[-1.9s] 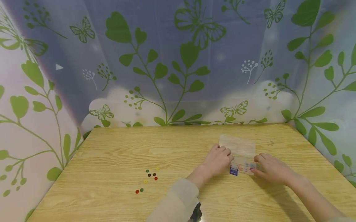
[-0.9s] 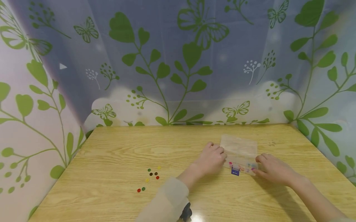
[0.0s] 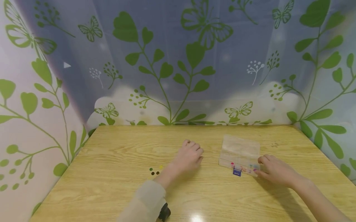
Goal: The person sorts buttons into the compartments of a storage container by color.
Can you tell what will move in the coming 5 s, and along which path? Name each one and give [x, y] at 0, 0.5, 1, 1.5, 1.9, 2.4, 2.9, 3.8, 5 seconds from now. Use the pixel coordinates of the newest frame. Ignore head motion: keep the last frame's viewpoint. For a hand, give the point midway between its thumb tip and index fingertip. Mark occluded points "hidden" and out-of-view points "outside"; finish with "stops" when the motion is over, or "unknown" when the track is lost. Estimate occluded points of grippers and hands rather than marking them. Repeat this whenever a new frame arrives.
left hand: [200, 153] [190, 152] [176, 153] [170, 154] [166, 154] [156, 158] [151, 161] [151, 167] [152, 165]

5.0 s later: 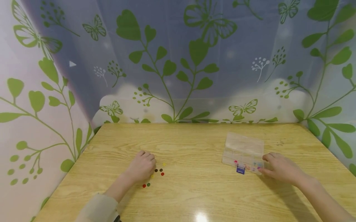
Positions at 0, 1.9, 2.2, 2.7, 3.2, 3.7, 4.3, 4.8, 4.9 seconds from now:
left hand: [155, 162] [182, 151] [189, 150] [198, 150] [206, 150] [214, 150] [223, 151] stops

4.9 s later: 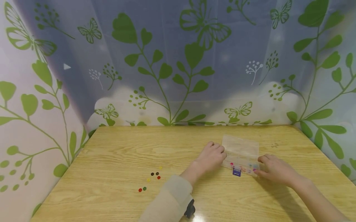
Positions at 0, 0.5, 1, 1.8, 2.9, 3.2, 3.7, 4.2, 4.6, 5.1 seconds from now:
left hand: [221, 154] [222, 155] [214, 154] [193, 151] [167, 150] [159, 152] [152, 157] [148, 165] [145, 172] [145, 182]

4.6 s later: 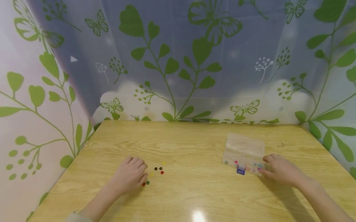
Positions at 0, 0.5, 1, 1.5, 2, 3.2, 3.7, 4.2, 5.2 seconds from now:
left hand: [149, 167] [149, 177] [149, 179] [147, 180] [151, 179] [153, 173] [159, 169] [167, 166] [177, 163]

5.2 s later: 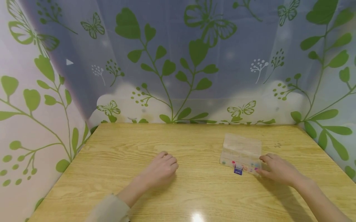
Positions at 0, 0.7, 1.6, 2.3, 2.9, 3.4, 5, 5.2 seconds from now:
left hand: [175, 165] [188, 160] [212, 154] [221, 153] [223, 153] [220, 153] [173, 148] [167, 151]

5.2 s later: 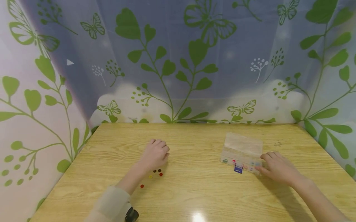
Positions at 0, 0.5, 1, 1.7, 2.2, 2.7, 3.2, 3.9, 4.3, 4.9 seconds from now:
left hand: [168, 150] [162, 158] [160, 165] [160, 168] [160, 168] [160, 168] [162, 165] [172, 159] [184, 156] [198, 150]

